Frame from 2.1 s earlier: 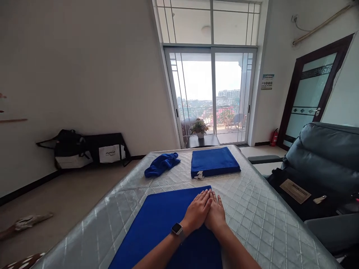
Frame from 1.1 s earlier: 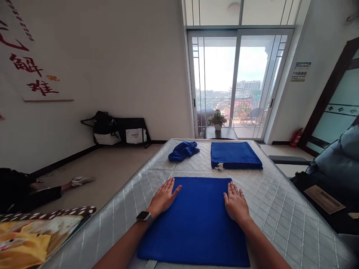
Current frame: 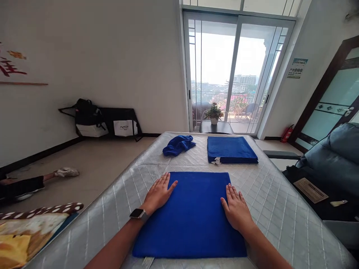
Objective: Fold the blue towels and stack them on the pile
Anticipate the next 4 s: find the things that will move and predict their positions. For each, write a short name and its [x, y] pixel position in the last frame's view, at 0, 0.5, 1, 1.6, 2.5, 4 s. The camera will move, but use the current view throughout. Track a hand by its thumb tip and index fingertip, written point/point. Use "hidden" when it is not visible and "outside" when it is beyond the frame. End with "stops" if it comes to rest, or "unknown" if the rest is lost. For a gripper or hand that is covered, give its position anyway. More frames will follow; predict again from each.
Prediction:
left hand: [176, 184]/[169, 174] [213, 193]/[208, 178] [199, 203]/[197, 187] [173, 201]/[169, 185] [173, 201]/[169, 186] [168, 231]/[164, 206]
right hand: [222, 198]/[227, 186] [224, 199]/[227, 187] [224, 199]/[227, 186] [223, 199]/[227, 186] [224, 217]/[229, 201] [226, 221]/[229, 204]

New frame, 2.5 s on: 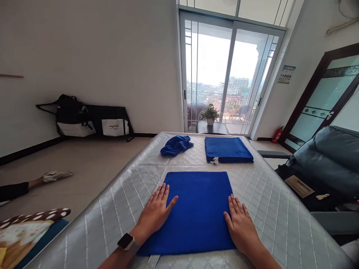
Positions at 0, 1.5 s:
left hand: [175, 201]/[169, 186] [172, 230]/[166, 206]

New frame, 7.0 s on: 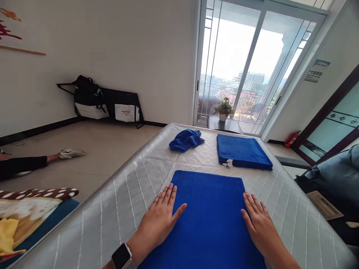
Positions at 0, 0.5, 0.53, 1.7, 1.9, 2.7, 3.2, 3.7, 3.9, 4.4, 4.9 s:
left hand: [184, 207]/[176, 187] [182, 206]/[175, 187] [182, 206]/[175, 187] [239, 197]/[232, 182] [211, 188]/[205, 175] [191, 186]/[184, 172] [191, 186]/[184, 173] [253, 179]/[250, 173] [248, 171]/[249, 170] [247, 175]/[248, 172] [257, 182]/[254, 174]
right hand: [242, 211]/[242, 194] [236, 191]/[238, 180] [236, 191]/[238, 180] [240, 192]/[239, 180] [240, 192]/[240, 180] [239, 191]/[239, 180] [239, 192]/[240, 180] [241, 193]/[239, 181] [240, 195]/[238, 181] stops

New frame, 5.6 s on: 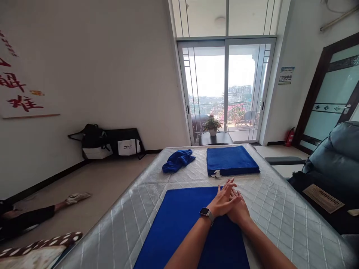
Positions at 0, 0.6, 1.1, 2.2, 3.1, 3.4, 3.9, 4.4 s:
left hand: [241, 198]/[240, 187] [210, 195]/[208, 191] [188, 187]/[186, 188] [231, 196]/[230, 201] [179, 188]/[179, 191] [187, 182]/[186, 185] [232, 200]/[230, 195] [190, 201]/[189, 196]

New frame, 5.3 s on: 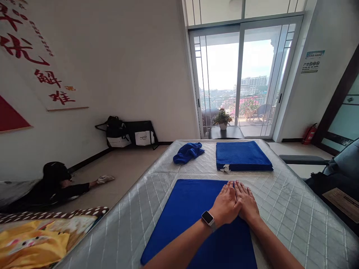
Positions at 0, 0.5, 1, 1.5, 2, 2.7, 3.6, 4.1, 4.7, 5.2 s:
left hand: [239, 199]/[236, 185] [202, 188]/[200, 180] [190, 187]/[186, 179] [189, 187]/[186, 179] [189, 187]/[185, 179] [249, 211]/[243, 194] [185, 208]/[181, 193] [195, 206]/[190, 189] [228, 209]/[223, 192] [185, 199]/[179, 187]
right hand: [236, 196]/[234, 183] [234, 192]/[235, 181] [233, 192]/[235, 181] [234, 195]/[235, 183] [230, 201]/[235, 190] [233, 206]/[233, 191] [233, 201]/[236, 190] stops

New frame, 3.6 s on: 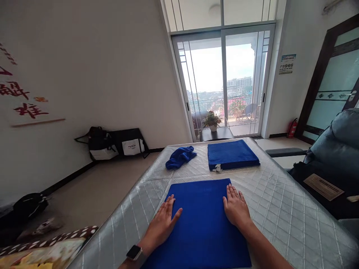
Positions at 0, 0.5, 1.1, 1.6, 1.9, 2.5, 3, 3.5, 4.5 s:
left hand: [180, 211]/[176, 197] [190, 207]/[185, 193] [221, 206]/[216, 191] [180, 203]/[173, 193] [180, 203]/[174, 192] unknown
right hand: [225, 198]/[228, 187] [225, 198]/[228, 187] [225, 198]/[227, 187] [225, 198]/[227, 187] [224, 198]/[227, 187] [223, 211]/[228, 196] [224, 213]/[229, 198] [225, 213]/[230, 199] [228, 247]/[232, 224]

